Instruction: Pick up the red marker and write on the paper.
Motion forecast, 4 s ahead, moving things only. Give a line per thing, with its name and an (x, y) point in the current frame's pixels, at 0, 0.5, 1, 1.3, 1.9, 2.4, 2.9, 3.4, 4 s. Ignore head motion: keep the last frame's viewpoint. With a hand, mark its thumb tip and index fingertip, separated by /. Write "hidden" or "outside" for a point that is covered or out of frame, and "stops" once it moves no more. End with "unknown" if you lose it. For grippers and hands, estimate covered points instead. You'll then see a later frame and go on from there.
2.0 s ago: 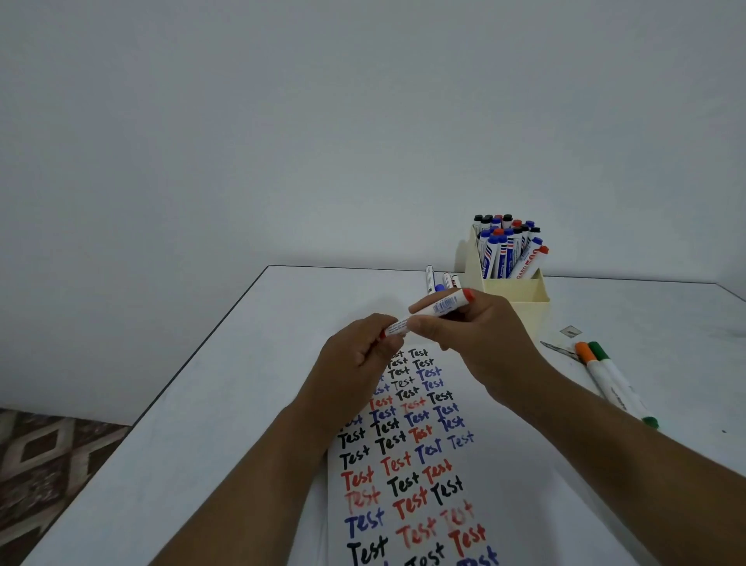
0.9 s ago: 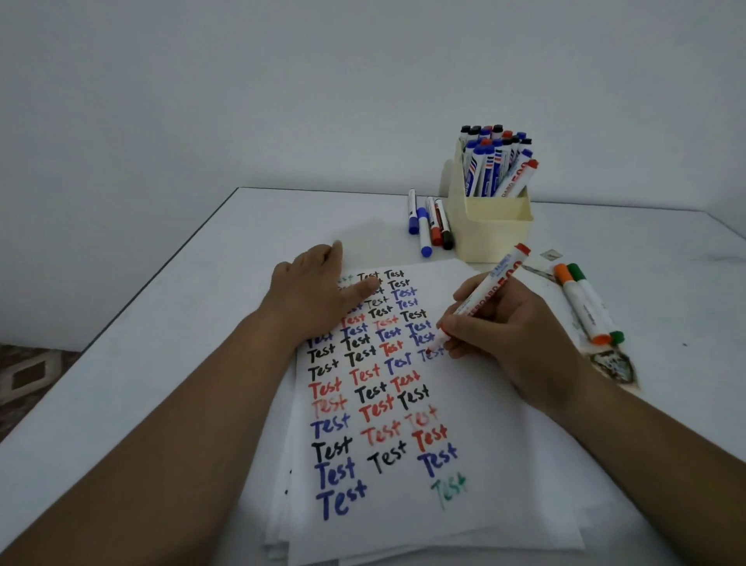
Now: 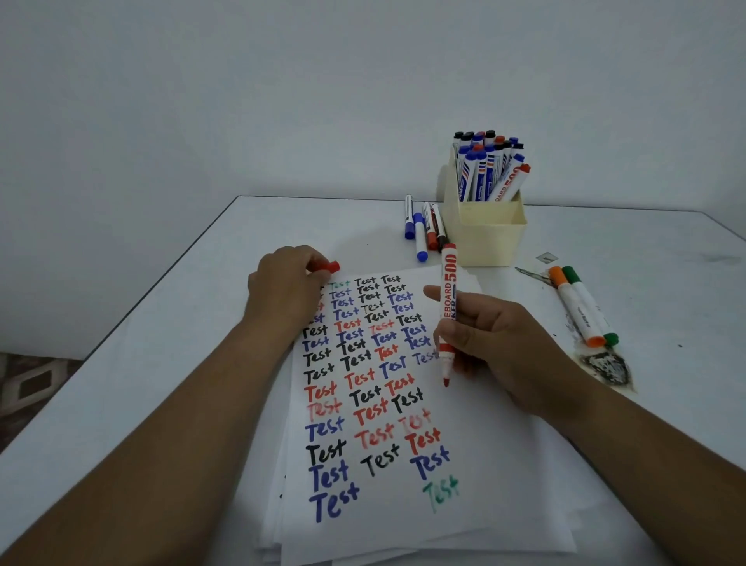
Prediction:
red whiteboard marker: (448, 310) (439, 319) (440, 322) (442, 327) (446, 287) (456, 301) (450, 306) (455, 304) (459, 300)
red marker cap: (330, 267) (392, 263) (393, 267) (399, 268) (454, 220) (498, 239) (487, 241) (496, 239) (497, 236)
left hand: (326, 266)/(327, 263) (375, 257)/(393, 246) (379, 265)/(401, 254) (387, 265)/(408, 257) (383, 285)/(375, 259) (404, 305)/(384, 269) (403, 303)/(379, 269) stops
right hand: (441, 322)/(425, 290) (441, 329)/(415, 319) (441, 322)/(413, 330) (438, 323)/(410, 327) (434, 294)/(423, 295) (412, 339)/(433, 311) (409, 341)/(429, 315) (412, 334)/(435, 308) (415, 330)/(437, 305)

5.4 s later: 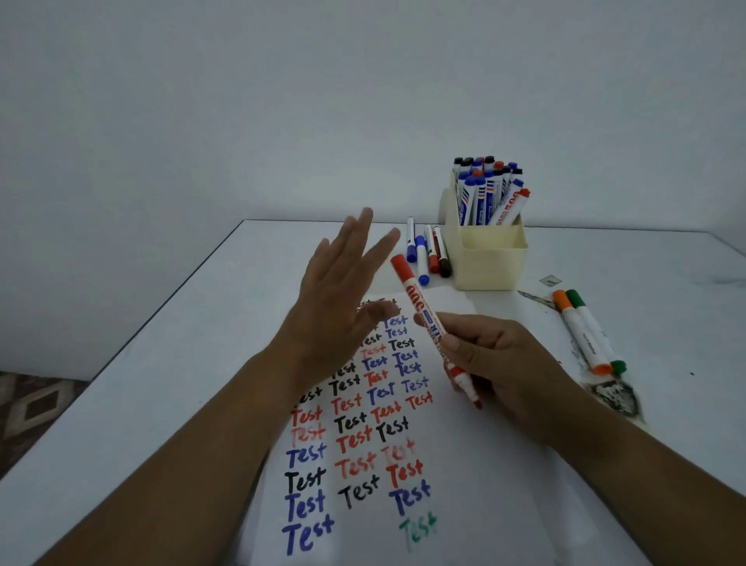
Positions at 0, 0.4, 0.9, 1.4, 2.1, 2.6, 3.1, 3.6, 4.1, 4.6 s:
red whiteboard marker: (438, 334) (461, 364) (499, 296) (500, 304) (490, 313) (478, 325) (521, 277) (524, 161) (505, 164) (499, 173)
red marker cap: (402, 268) (394, 285) (385, 303) (402, 317) (411, 320) (407, 316) (456, 296) (493, 198) (487, 205) (476, 212)
left hand: (401, 297)/(393, 229) (419, 334)/(420, 335) (397, 314)/(406, 257) (412, 326)/(422, 276) (409, 323)/(426, 305) (407, 317)/(414, 311) (370, 302)/(348, 252) (367, 308)/(336, 283) (360, 311)/(346, 281) (363, 314)/(346, 284)
right hand: (440, 336)/(421, 319) (446, 369)/(425, 355) (491, 309)/(471, 298) (467, 313)/(469, 296) (454, 322)/(464, 301) (441, 327)/(460, 314) (504, 278)/(555, 229) (525, 148)/(544, 105) (500, 139)/(520, 108) (494, 146)/(518, 122)

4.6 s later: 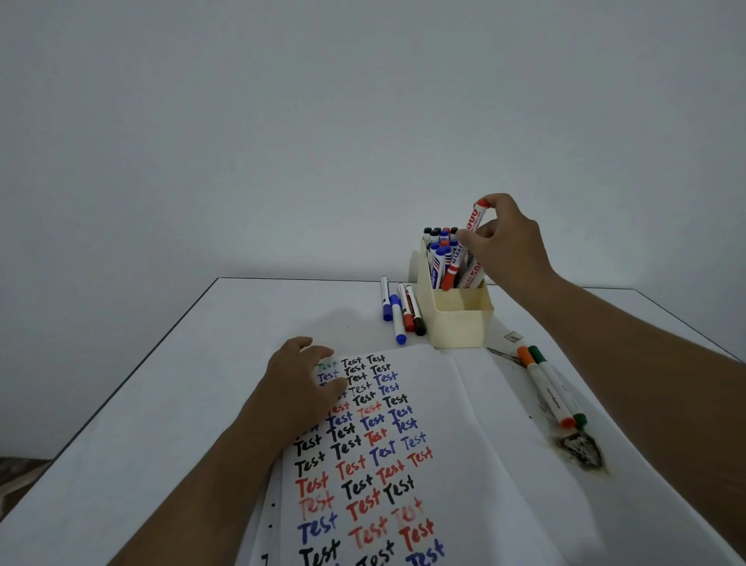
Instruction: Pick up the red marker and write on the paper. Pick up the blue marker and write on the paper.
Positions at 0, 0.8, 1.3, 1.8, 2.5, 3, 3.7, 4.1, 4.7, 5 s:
red whiteboard marker: (465, 244) (440, 304) stops
blue striped marker: (386, 298) (386, 298) (386, 298) (386, 298) (371, 284) (320, 269) (411, 343) (415, 347) (391, 351) (386, 360)
dark blue marker cap: (387, 313) (387, 313) (387, 313) (387, 313) hidden hidden (360, 365) (354, 362) stops
left hand: (347, 377)/(329, 345) (350, 369)/(321, 338) (347, 380)/(333, 341) (351, 373)/(318, 338) (349, 372)/(311, 330) (344, 359)/(309, 326) (378, 363)/(384, 354) (380, 358)/(390, 351) (354, 361)/(362, 334) (356, 365)/(363, 339)
right hand: (462, 225)/(480, 206) (430, 346)/(433, 308) (425, 369)/(449, 343) (369, 325)/(365, 301) (380, 296)/(380, 298) (336, 278)/(342, 302) (395, 353)/(400, 337) (400, 350)/(401, 337) (411, 362)/(412, 337) (410, 370)/(409, 347)

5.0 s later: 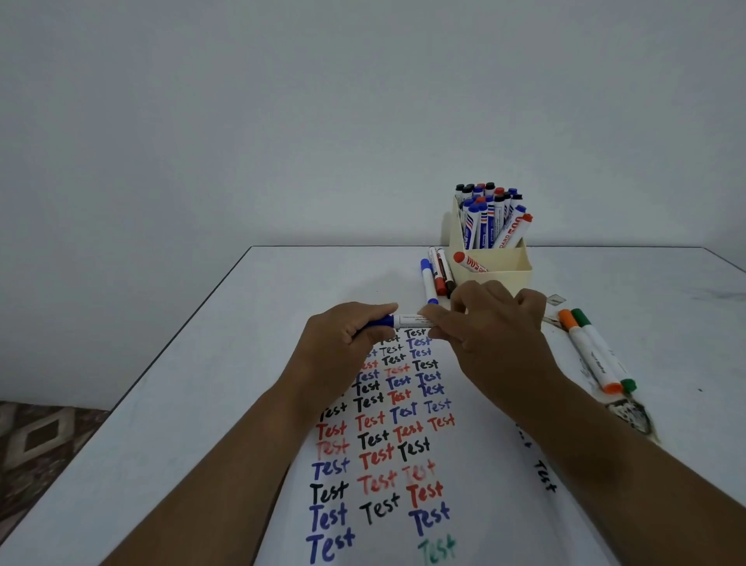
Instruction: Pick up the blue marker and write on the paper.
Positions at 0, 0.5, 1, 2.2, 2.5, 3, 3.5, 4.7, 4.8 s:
blue striped marker: (414, 321) (413, 330) (482, 290) (513, 376) (517, 374) (520, 373) (526, 370) (443, 341) (431, 351)
dark blue marker cap: (379, 322) (381, 328) (518, 269) (556, 332) (566, 333) (563, 330) (569, 329) (409, 309) (402, 313)
left hand: (383, 326)/(391, 300) (389, 330)/(402, 314) (377, 310)/(365, 277) (396, 361)/(375, 314) (395, 362)/(377, 315) (395, 362)/(377, 314) (395, 363)/(377, 315) (412, 347)/(403, 275) (418, 353)/(421, 291)
right hand: (440, 332)/(438, 309) (440, 349)/(433, 322) (434, 306)/(461, 292) (452, 401)/(469, 404) (456, 395)/(471, 398) (457, 399)/(477, 405) (463, 396)/(483, 402) (450, 362)/(436, 329) (443, 358)/(429, 340)

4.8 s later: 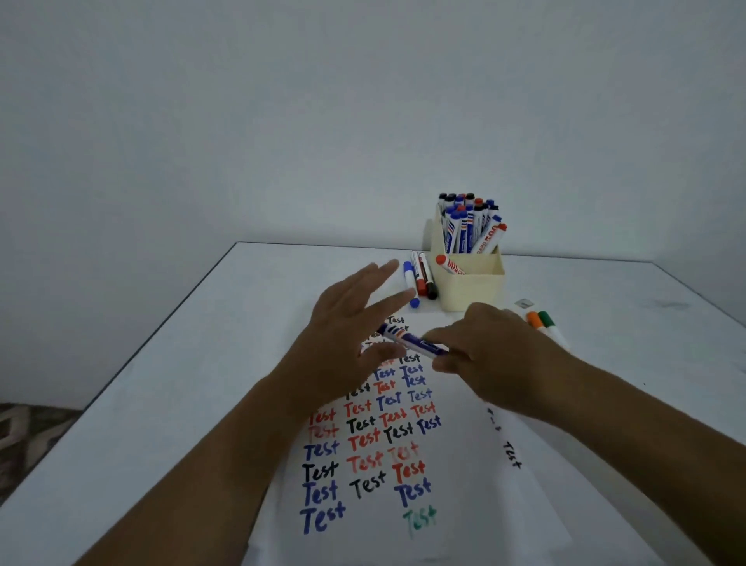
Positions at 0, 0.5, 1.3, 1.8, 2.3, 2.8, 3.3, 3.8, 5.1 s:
blue striped marker: (415, 342) (416, 317) (414, 308) (415, 317) (503, 214) (460, 248) (458, 242) stops
dark blue marker cap: (390, 306) (359, 326) (363, 321) (361, 322) (473, 244) hidden hidden hidden hidden
white marker with blue ends: (411, 284) (411, 284) (411, 284) (411, 284) (411, 284) (411, 284) (411, 284) (392, 296) (427, 298)
bright blue marker cap: (408, 267) (408, 267) (408, 267) (408, 267) (408, 267) (408, 267) (408, 267) hidden (372, 324)
left hand: (403, 344)/(408, 287) (410, 352)/(391, 276) (400, 344)/(377, 260) (400, 349)/(377, 269) (365, 332)/(337, 301) (364, 334)/(339, 305) (365, 335)/(339, 304) (366, 332)/(338, 297) (398, 307)/(404, 316)
right hand: (425, 348)/(413, 332) (433, 320)/(421, 300) (394, 313)/(410, 302) (397, 323)/(408, 312) (502, 208)/(518, 178) (459, 244)/(468, 198) (420, 300)/(391, 288) (392, 300)/(384, 292) (406, 301)/(411, 290)

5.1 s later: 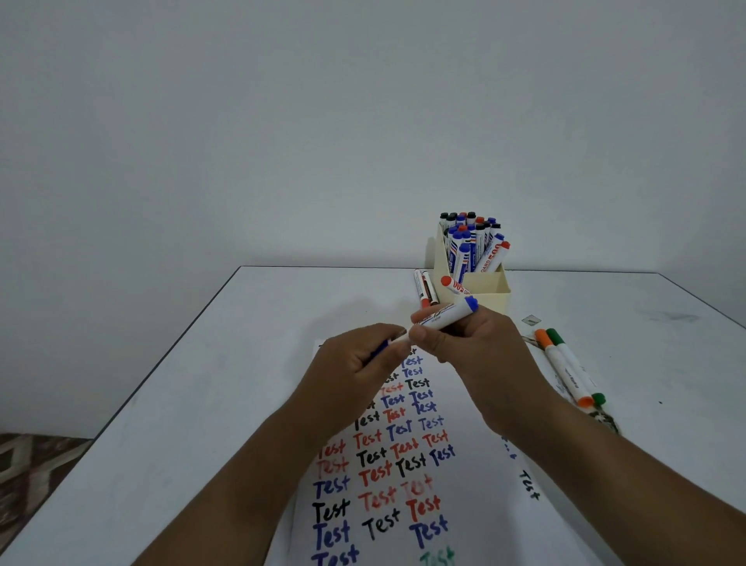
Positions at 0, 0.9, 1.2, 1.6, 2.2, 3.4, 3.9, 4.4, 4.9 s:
white marker with blue ends: (434, 322) (442, 316) (422, 340) (416, 347) (520, 370) (508, 408) (511, 410) (514, 406) (513, 401)
bright blue marker cap: (379, 349) (371, 337) (388, 342) (388, 351) (569, 349) (545, 370) (541, 371) (543, 367) (541, 362)
left hand: (405, 335)/(411, 342) (381, 340)/(380, 319) (392, 347)/(399, 333) (392, 352)/(400, 342) (395, 356)/(375, 304) (396, 382)/(369, 337) stops
right hand: (413, 328)/(418, 317) (429, 335)/(443, 327) (445, 359)/(442, 331) (439, 358)/(438, 338) (467, 363)/(486, 370) (447, 437)/(469, 435) (449, 448)/(473, 443) (452, 439)/(477, 437) (458, 436)/(479, 433)

